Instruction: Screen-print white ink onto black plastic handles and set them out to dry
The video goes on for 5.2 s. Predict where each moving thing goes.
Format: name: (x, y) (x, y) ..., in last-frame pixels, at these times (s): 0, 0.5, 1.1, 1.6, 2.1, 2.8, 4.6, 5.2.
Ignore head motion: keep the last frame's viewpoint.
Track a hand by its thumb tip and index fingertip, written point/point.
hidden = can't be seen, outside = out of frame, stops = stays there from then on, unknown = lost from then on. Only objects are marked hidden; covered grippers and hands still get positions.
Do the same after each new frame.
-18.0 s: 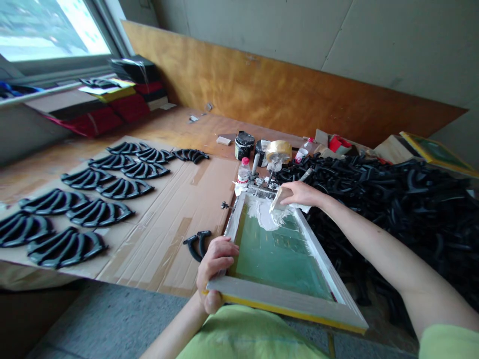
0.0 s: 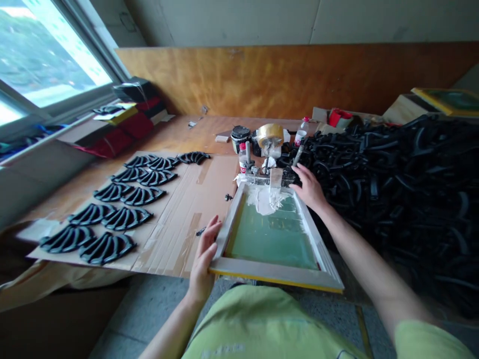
green mesh printing screen frame: (271, 231) (271, 236) (271, 236) (270, 234) (269, 235) (269, 233) (280, 184) (280, 184)
small ink-covered squeegee: hidden (278, 195) (271, 203) (264, 200) (268, 219) (269, 220) hidden hidden
left hand: (213, 242)/(220, 226) (228, 257)/(227, 241) (231, 257)/(228, 241) (231, 257)/(229, 241) (232, 257)/(229, 242) (234, 258)/(229, 243) (199, 246)/(203, 256) (214, 203)/(217, 207)
right hand: (292, 185)/(291, 169) (280, 196)/(282, 195) (272, 199)/(272, 198) (265, 199)/(268, 196) (273, 221)/(269, 222) (272, 220)/(269, 223) (311, 228)/(302, 225) (274, 219)/(268, 217)

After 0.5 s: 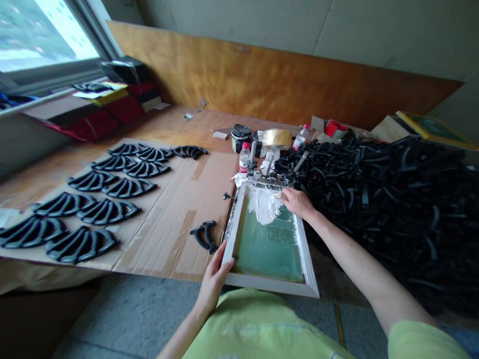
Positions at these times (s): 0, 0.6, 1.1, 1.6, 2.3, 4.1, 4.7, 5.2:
green mesh printing screen frame: (268, 237) (268, 238) (267, 235) (267, 236) (265, 234) (281, 186) (281, 186) (268, 235)
small ink-covered squeegee: (278, 197) (272, 205) (266, 201) (269, 221) (270, 222) hidden hidden hidden
curved black plastic handle: hidden hidden hidden hidden hidden (188, 243) (198, 246) (198, 246)
left hand: (230, 258)/(226, 241) (232, 258)/(227, 241) (232, 258)/(228, 241) (233, 258)/(227, 242) (234, 259)/(227, 243) (195, 245)/(197, 256) (218, 202)/(219, 206) (228, 220)/(233, 219)
right hand: (281, 198)/(283, 198) (273, 201)/(272, 200) (267, 201)/(269, 197) (274, 223)/(270, 223) (273, 222)/(269, 224) (306, 232)/(298, 228) (273, 221)/(267, 219) (300, 197)/(297, 188)

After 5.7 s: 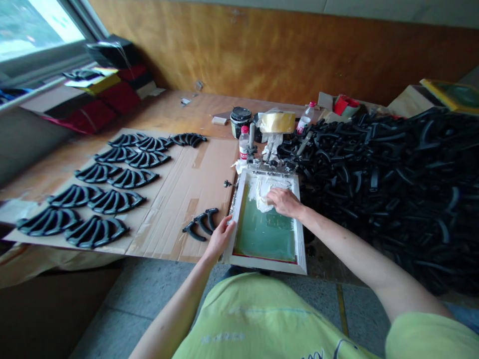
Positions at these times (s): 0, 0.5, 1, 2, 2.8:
green mesh printing screen frame: (267, 219) (267, 220) (289, 187) (282, 172) (274, 212)
curved black plastic handle: hidden hidden (272, 203) hidden (189, 237)
left hand: (234, 222)/(234, 217) (234, 222)/(233, 217) (220, 175)/(232, 170) unknown
right hand: (273, 199)/(270, 200) (271, 203)/(269, 203) (305, 175)/(304, 173) (308, 223)/(308, 216) (304, 189)/(300, 184)

